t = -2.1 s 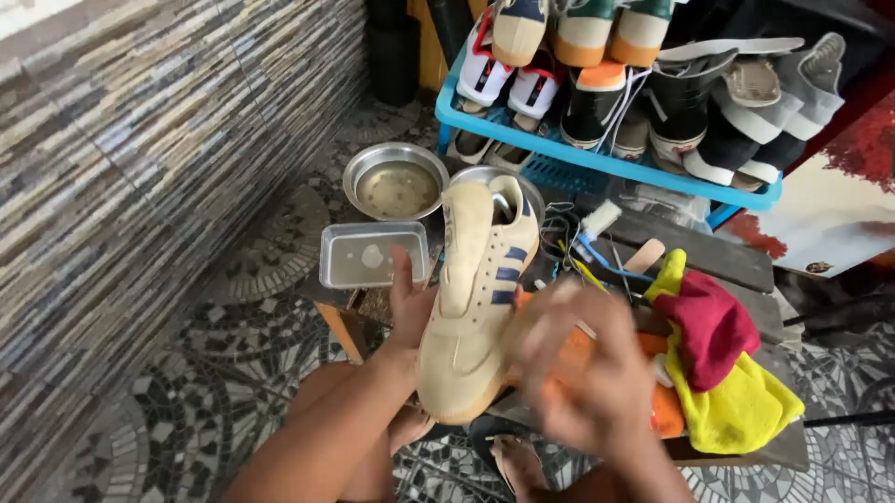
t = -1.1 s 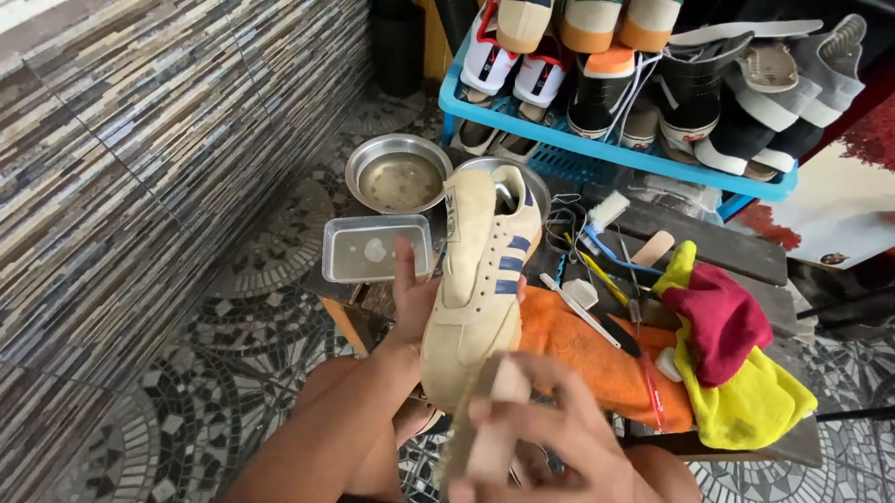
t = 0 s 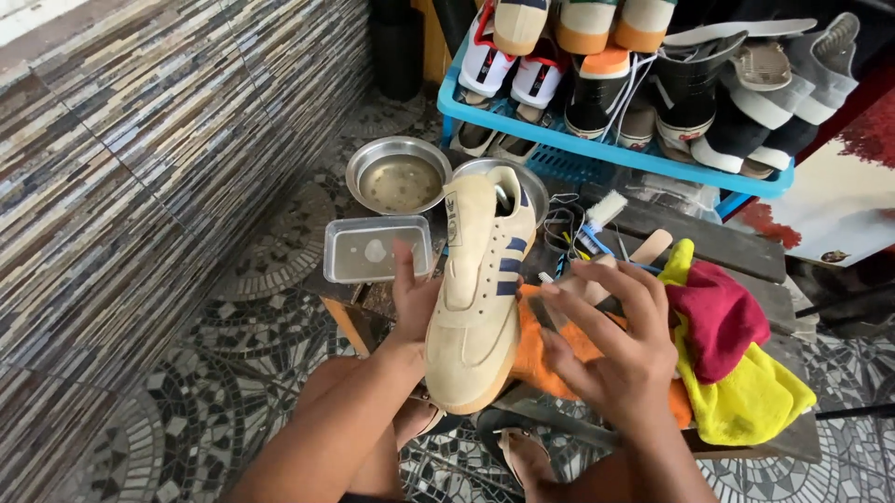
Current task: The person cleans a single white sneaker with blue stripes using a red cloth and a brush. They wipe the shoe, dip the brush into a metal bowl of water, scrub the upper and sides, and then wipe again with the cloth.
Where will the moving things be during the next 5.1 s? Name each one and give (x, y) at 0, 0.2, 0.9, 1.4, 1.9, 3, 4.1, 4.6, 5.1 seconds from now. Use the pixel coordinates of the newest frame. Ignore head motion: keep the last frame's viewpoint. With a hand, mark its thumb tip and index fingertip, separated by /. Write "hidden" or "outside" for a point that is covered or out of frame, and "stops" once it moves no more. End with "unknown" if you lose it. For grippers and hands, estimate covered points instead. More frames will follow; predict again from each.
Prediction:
white sneaker with blue stripes: (478, 293) (480, 289) (482, 303) (483, 297) (459, 290) (508, 291) (503, 293) (491, 284) (489, 283)
wooden scrub brush: (571, 293) (480, 418) (555, 310) (514, 371) (585, 269) hidden hidden hidden hidden
red cloth: (719, 317) (719, 317) (719, 317) (719, 317) (719, 317) (739, 292) (601, 312) (621, 307) (582, 295)
left hand: (396, 244)/(500, 246) (397, 247)/(499, 253) (395, 249)/(489, 237) (389, 240)/(498, 233) (403, 248)/(486, 247) (445, 250)/(526, 246) (416, 247)/(519, 245) (413, 259)/(502, 240) (408, 253)/(489, 227)
right hand: (545, 324)/(552, 291) (458, 467)/(437, 481) (528, 334)/(541, 320) (504, 435)/(492, 410) (575, 282)/(593, 257) (738, 312)/(741, 281) (589, 324)/(598, 286) (630, 301)/(616, 321) (529, 350)/(595, 255)

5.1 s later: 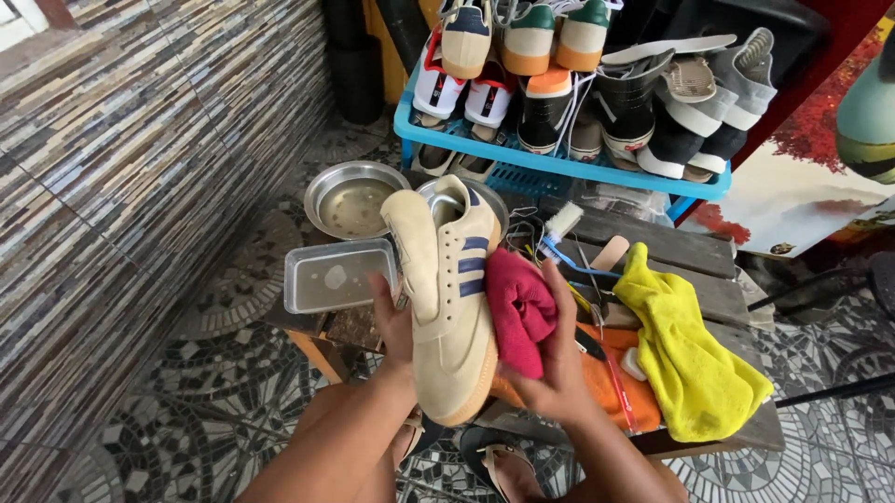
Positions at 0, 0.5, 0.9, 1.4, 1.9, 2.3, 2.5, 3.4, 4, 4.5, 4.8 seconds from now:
white sneaker with blue stripes: (453, 299) (450, 288) (452, 294) (459, 295) (461, 310) (448, 295) (454, 300) (434, 274) (447, 291) (437, 273) (446, 286)
red cloth: (520, 307) (574, 371) (534, 367) (558, 384) (532, 368) (577, 361) (543, 376) (529, 386) (500, 358) (508, 396) (493, 402)
left hand: (370, 275)/(449, 243) (349, 271)/(457, 238) (356, 277)/(428, 236) (366, 262)/(459, 236) (403, 256)/(481, 260) (371, 247)/(472, 251) (379, 252)/(477, 260) (332, 264)/(393, 219) (377, 240)/(446, 241) (349, 244)/(412, 213) (377, 238)/(441, 226)
right hand: (493, 363)/(549, 264) (586, 346)/(580, 301) (530, 364)/(507, 295) (538, 349)/(524, 326) (503, 385)/(497, 350) (565, 333)/(576, 287) (520, 348)/(518, 317) (501, 353)/(507, 330) (469, 395)/(473, 386) (478, 378)/(496, 340) (479, 405)/(468, 366)

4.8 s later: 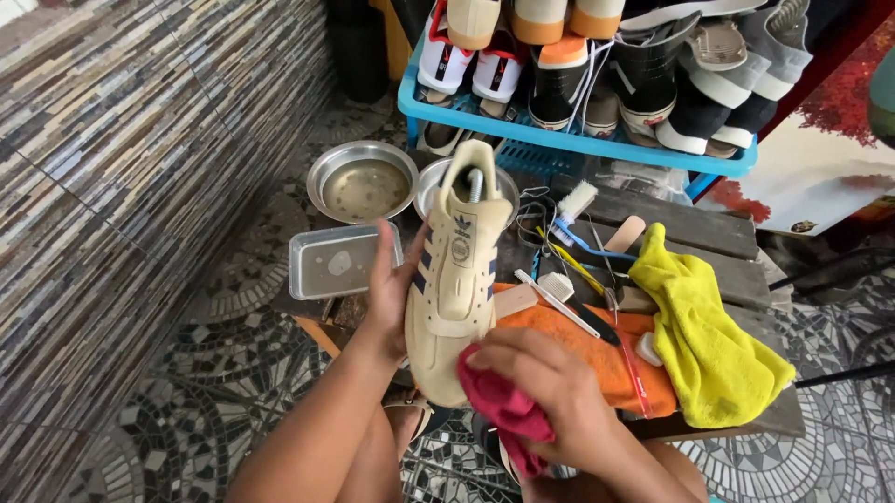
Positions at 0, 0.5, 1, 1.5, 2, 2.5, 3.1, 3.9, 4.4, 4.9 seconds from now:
white sneaker with blue stripes: (454, 274) (457, 280) (453, 273) (459, 280) (465, 288) (465, 294) (471, 298) (462, 293) (454, 277) (454, 279)
red cloth: (503, 402) (569, 330) (516, 378) (504, 374) (577, 324) (538, 354) (602, 309) (532, 355) (578, 356) (521, 379)
left hand: (381, 225)/(448, 211) (400, 220)/(460, 234) (390, 224)/(444, 208) (406, 224)/(462, 221) (399, 228)/(497, 243) (416, 236)/(477, 243) (419, 237)/(488, 249) (409, 236)/(468, 242) (389, 228)/(470, 228) (393, 229)/(442, 205)
right hand: (488, 400)/(476, 359) (550, 322)/(581, 287) (504, 359)/(497, 323) (490, 380)/(474, 354) (565, 313)/(606, 271) (528, 341)/(513, 306) (571, 322)/(578, 293) (527, 345)/(508, 308) (565, 329)/(581, 278) (519, 358)/(501, 321)

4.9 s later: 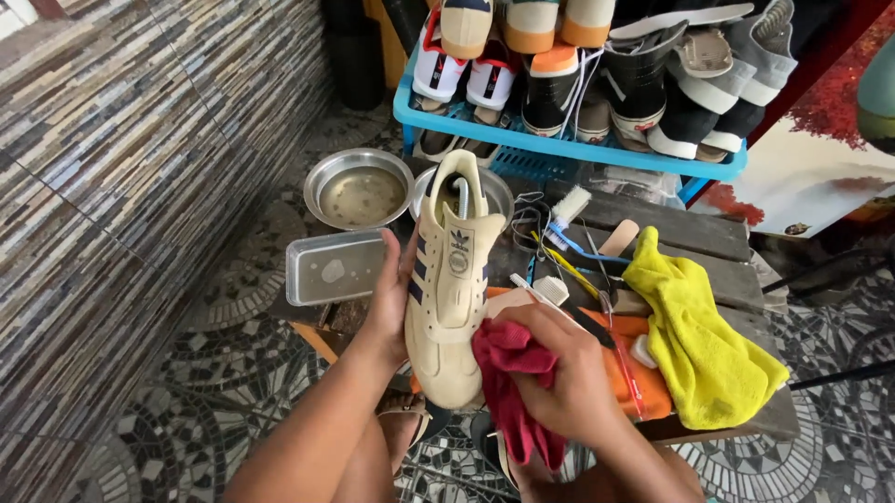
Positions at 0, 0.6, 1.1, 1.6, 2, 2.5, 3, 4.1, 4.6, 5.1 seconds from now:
white sneaker with blue stripes: (449, 282) (448, 271) (440, 262) (451, 280) (465, 300) (456, 298) (447, 282) (388, 272) (372, 258) (365, 258)
wooden scrub brush: (509, 300) (509, 300) (509, 300) (509, 300) (509, 300) (509, 300) (509, 300) (477, 310) (443, 189) (450, 190)
red cloth: (516, 380) (540, 335) (523, 381) (505, 353) (586, 295) (578, 279) (688, 266) (674, 280) stops
left hand: (388, 234)/(436, 210) (386, 230)/(441, 222) (374, 236)/(428, 218) (423, 244)/(469, 260) (453, 266)/(483, 277) (446, 255)/(484, 262) (392, 239)/(474, 240) (299, 243)/(405, 226) (281, 238)/(379, 208) (270, 235)/(377, 208)
right hand: (514, 360)/(496, 322) (520, 337)/(521, 319) (518, 362)/(502, 328) (485, 382)/(476, 367) (577, 330)/(561, 309) (563, 294)/(544, 283) (668, 279)/(676, 241) (514, 320)/(494, 293) (471, 201)/(483, 188) (463, 206)/(483, 190)

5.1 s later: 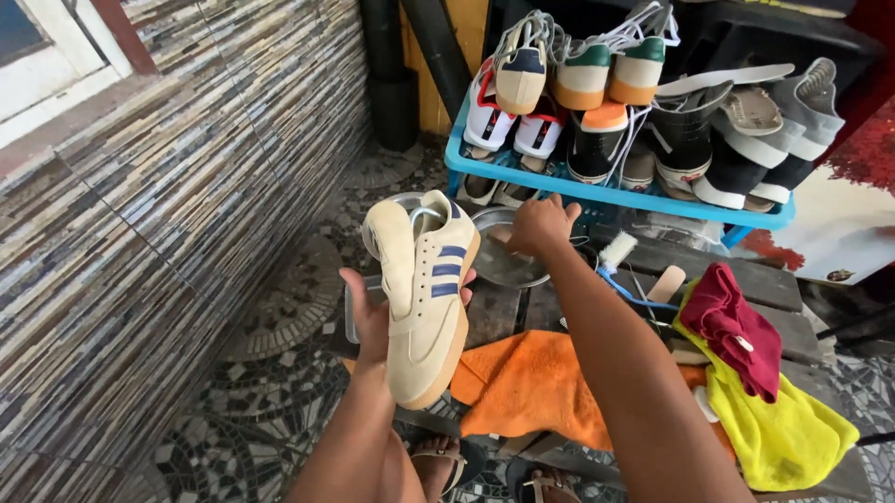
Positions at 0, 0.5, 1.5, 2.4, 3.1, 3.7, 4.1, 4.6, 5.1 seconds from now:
white sneaker with blue stripes: (428, 299) (427, 297) (421, 292) (432, 291) (432, 291) (432, 293) (439, 294) (443, 298) (470, 303)
wooden scrub brush: (512, 238) (505, 235) (517, 219) (527, 223) (530, 217) (558, 202) (551, 210) (548, 318) (565, 344)
left hand: (342, 275)/(441, 252) (341, 276)/(438, 249) (347, 273)/(426, 248) (367, 276)/(440, 249) (365, 279)/(439, 254) (369, 278)/(438, 253) (374, 274)/(449, 258) (372, 279)/(456, 261) (408, 285)/(481, 274)
right hand: (507, 247)/(526, 233) (497, 236)/(519, 239) (528, 215)/(526, 219) (533, 234)/(537, 209) (548, 211)/(544, 194) (573, 194)/(557, 180) (565, 192)/(554, 187) (551, 338)/(547, 313) (540, 358)/(547, 333)

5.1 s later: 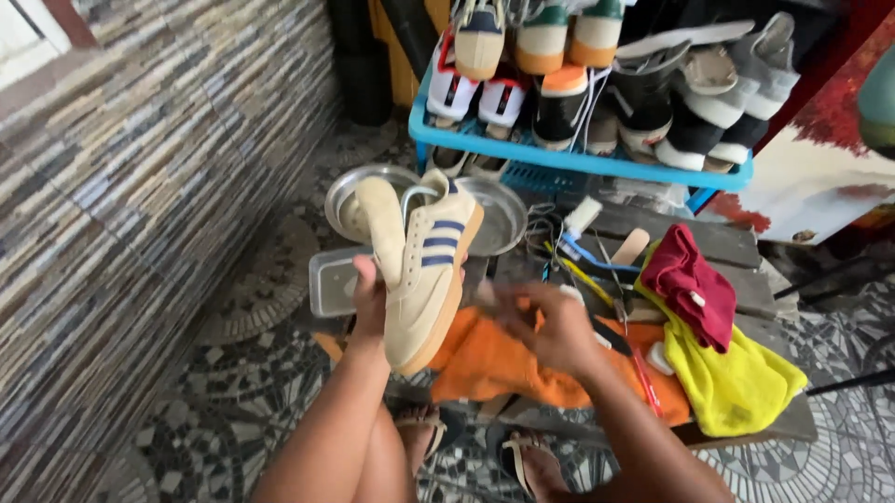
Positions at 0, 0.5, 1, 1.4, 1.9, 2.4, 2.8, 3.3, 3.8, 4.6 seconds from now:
white sneaker with blue stripes: (427, 270) (429, 269) (447, 274) (445, 276) (455, 288) (446, 279) (467, 296) (475, 307) (483, 315) (493, 327)
wooden scrub brush: (498, 299) (517, 299) (515, 307) (519, 301) (514, 316) (542, 294) (600, 229) (573, 291) (537, 298) (539, 295)
left hand: (364, 254)/(436, 240) (367, 259)/(442, 244) (383, 264)/(465, 265) (384, 264)/(464, 259) (391, 267)/(477, 273) (389, 253)/(466, 257) (400, 255)/(487, 257) (437, 283)/(496, 278) (471, 298)/(503, 275) (483, 317)/(518, 288)
right hand: (502, 322)/(508, 297) (514, 321)/(524, 294) (521, 320)/(512, 303) (516, 320)/(522, 290) (503, 332)/(504, 314) (530, 312)/(548, 274) (617, 252)/(643, 199) (593, 316)/(592, 252) (537, 345)/(536, 317) (536, 336)/(530, 307)

